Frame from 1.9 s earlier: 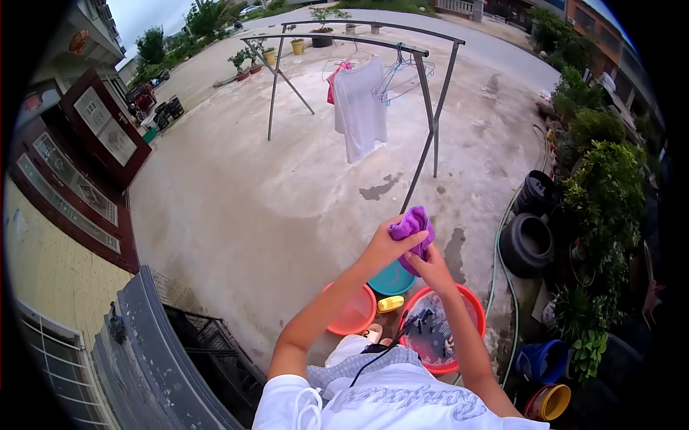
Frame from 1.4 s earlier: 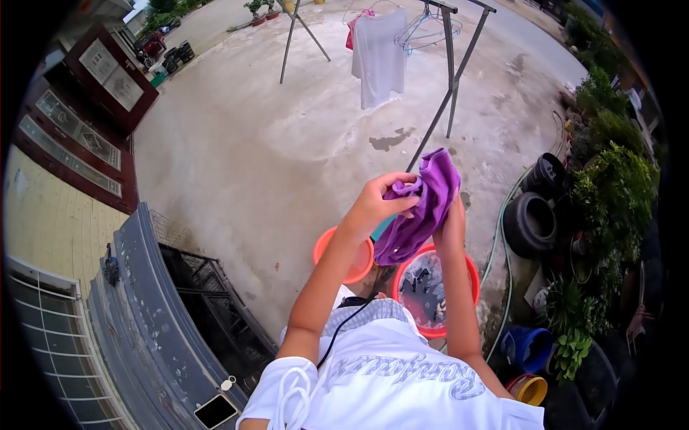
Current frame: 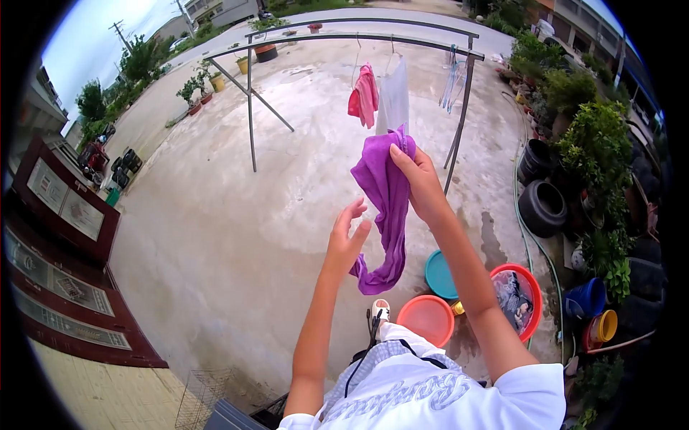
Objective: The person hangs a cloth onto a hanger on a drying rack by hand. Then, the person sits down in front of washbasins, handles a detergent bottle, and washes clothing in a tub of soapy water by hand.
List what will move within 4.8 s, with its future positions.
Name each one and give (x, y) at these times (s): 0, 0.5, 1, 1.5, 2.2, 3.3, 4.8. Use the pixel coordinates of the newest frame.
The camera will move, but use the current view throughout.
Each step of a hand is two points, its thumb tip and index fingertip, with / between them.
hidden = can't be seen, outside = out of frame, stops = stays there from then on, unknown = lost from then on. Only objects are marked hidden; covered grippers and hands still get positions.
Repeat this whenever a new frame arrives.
purple cloth: (388, 204) (375, 117) (366, 97) (386, 85) (394, 85) (389, 88) (389, 123)
white wire hanger: hidden hidden (411, 50) (438, 59) (432, 46) (387, 54) (382, 61)
left hand: (371, 222)/(353, 198) (359, 107)/(362, 104) (373, 95)/(374, 95) (386, 82)/(388, 81) (394, 82)/(395, 83) (379, 85)/(390, 87) (384, 123)/(383, 116)
right hand: (395, 145)/(382, 150) (390, 89)/(380, 98) (382, 85)/(384, 89) (448, 78)/(450, 69) (436, 62)/(437, 60) (408, 83)/(406, 81) (397, 72)/(394, 75)

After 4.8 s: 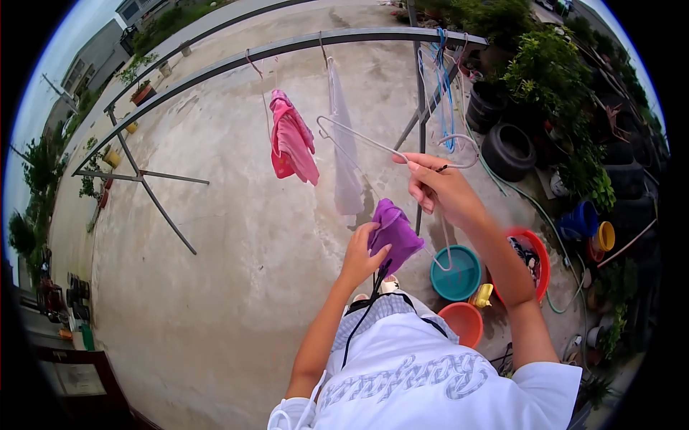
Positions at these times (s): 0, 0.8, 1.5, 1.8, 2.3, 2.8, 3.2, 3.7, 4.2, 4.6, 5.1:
purple cloth: (394, 236) (359, 235) (352, 247) (348, 247) (339, 211) (318, 213) (331, 248) (344, 241) (315, 238) (323, 236) (320, 233)
white wire hanger: (404, 183) (374, 183) (372, 226) (368, 222) (338, 192) (317, 166) (296, 191) (301, 196) (306, 204) (310, 204) (312, 201)
left hand: (384, 240)/(376, 225) (347, 192)/(346, 200) (322, 203)/(316, 205) (307, 194)/(298, 193) (366, 268)/(354, 254) (345, 266)/(342, 264) (307, 255)/(299, 246) (283, 209)/(281, 212) (247, 193)/(257, 208) (251, 194)/(263, 211) (243, 192)/(247, 208)
right hand: (412, 164)/(395, 161) (389, 169)/(372, 170) (386, 218)/(370, 220) (383, 207)/(366, 211) (354, 160)/(337, 167) (319, 132)/(310, 139) (287, 157)/(280, 168) (297, 162)/(290, 174) (313, 180)/(307, 192) (318, 178)/(310, 190) (322, 179)/(313, 192)

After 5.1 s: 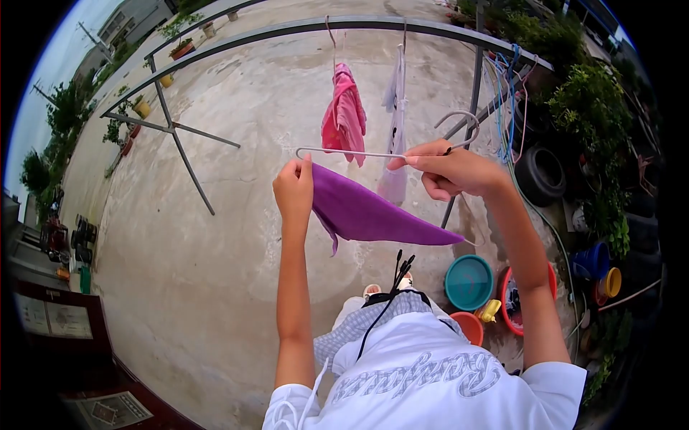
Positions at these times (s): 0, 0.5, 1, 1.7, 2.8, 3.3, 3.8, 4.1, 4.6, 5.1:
purple cloth: (371, 214) (369, 218) (349, 189) (314, 188) (291, 139) (298, 122) stops
white wire hanger: (388, 178) (385, 176) (353, 153) (297, 148) (271, 94) (273, 87) stops
pink patterned cloth: (343, 116) (343, 116) (343, 116) (343, 116) (343, 116) (343, 116) (344, 107) (347, 100) (346, 108) (339, 113)
left hand: (307, 156)/(305, 173) (308, 162)/(303, 170) (390, 253)/(381, 246) (318, 231)/(309, 228) (257, 131)/(255, 134) (316, 138)/(315, 126) (344, 121)/(342, 103) (337, 125)/(338, 112) (316, 135)/(319, 125) (317, 139)/(321, 128)
right hand: (412, 158)/(394, 170) (394, 150)/(377, 163) (349, 116)/(333, 123) (262, 104)/(268, 113) (250, 56)/(252, 60) (380, 53)/(370, 59) (338, 69)/(345, 62) (341, 52)/(352, 49) (358, 41)/(361, 44) (358, 67)/(359, 74)

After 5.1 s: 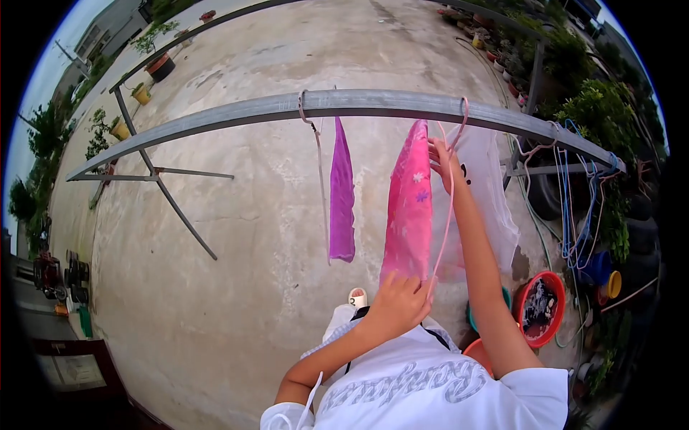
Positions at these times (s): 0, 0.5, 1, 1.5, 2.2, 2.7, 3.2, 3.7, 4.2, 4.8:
left hand: (427, 299)/(431, 282) (416, 308)/(421, 278) (404, 309)/(409, 284) (427, 322)/(432, 318) (519, 420)/(517, 420) (570, 393)/(567, 394) (582, 361)/(580, 362) (595, 366)/(593, 365) (575, 389)/(573, 388) (583, 371)/(581, 370)
right hand: (436, 140)/(429, 142) (452, 206)/(448, 201) (451, 257)/(446, 253) (474, 323)/(466, 315) outside outside (586, 391)/(585, 389) (605, 366)/(604, 366) (598, 374)/(596, 374) (598, 349)/(596, 350)

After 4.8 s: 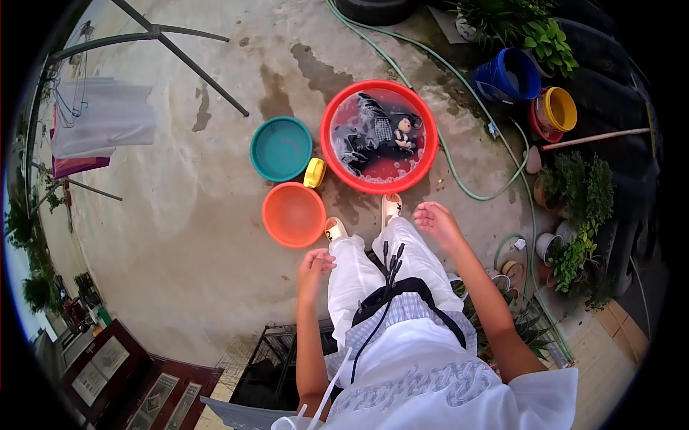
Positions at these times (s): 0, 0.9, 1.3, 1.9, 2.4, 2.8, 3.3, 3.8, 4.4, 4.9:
left hand: (320, 253)/(327, 251) (344, 184)/(347, 180) (347, 238)/(342, 238) (354, 275)/(351, 277) (361, 294)/(354, 294) (385, 179)/(379, 176) (385, 183)/(381, 182) (403, 250)/(397, 249) (393, 264)/(387, 261) (389, 218)/(389, 214)
right hand: (428, 206)/(421, 208) (373, 168)/(368, 170) (419, 220)/(422, 219) (427, 256)/(430, 256) (427, 284)/(431, 282) (404, 187)/(406, 185) (395, 176)/(396, 175) (414, 164)/(414, 161) (422, 166)/(423, 165) (460, 192)/(457, 191)

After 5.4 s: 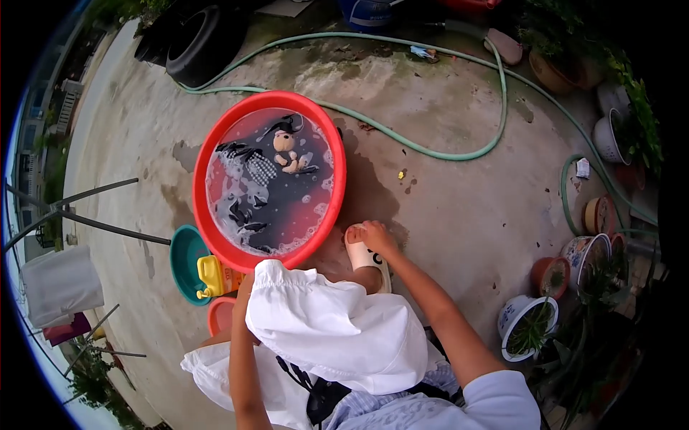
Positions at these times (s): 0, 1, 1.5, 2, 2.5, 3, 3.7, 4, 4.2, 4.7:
black garment with teddy bear: (265, 181) (262, 183) (259, 192) (254, 195) (233, 230) (233, 230) (233, 230) (244, 196) (250, 193) (255, 192)
small white and purple brush: hidden hidden (383, 174) (368, 182) stops
left hand: (275, 286)/(273, 282) (285, 242)/(277, 233) (303, 232)/(302, 227) (303, 248)/(292, 235) (182, 281)/(181, 275) (197, 391)/(195, 395) (205, 418)/(196, 418) (237, 233)/(229, 233) (275, 242)/(274, 239) (290, 237)/(288, 232)
right hand: (363, 234)/(365, 224) (343, 182)/(343, 173) (395, 210)/(392, 203) (369, 155)/(370, 141) (334, 337)/(354, 338) (406, 395)/(418, 389) (251, 280)/(256, 269) (285, 243)/(286, 235) (290, 254)/(288, 240) (291, 238)/(294, 231)

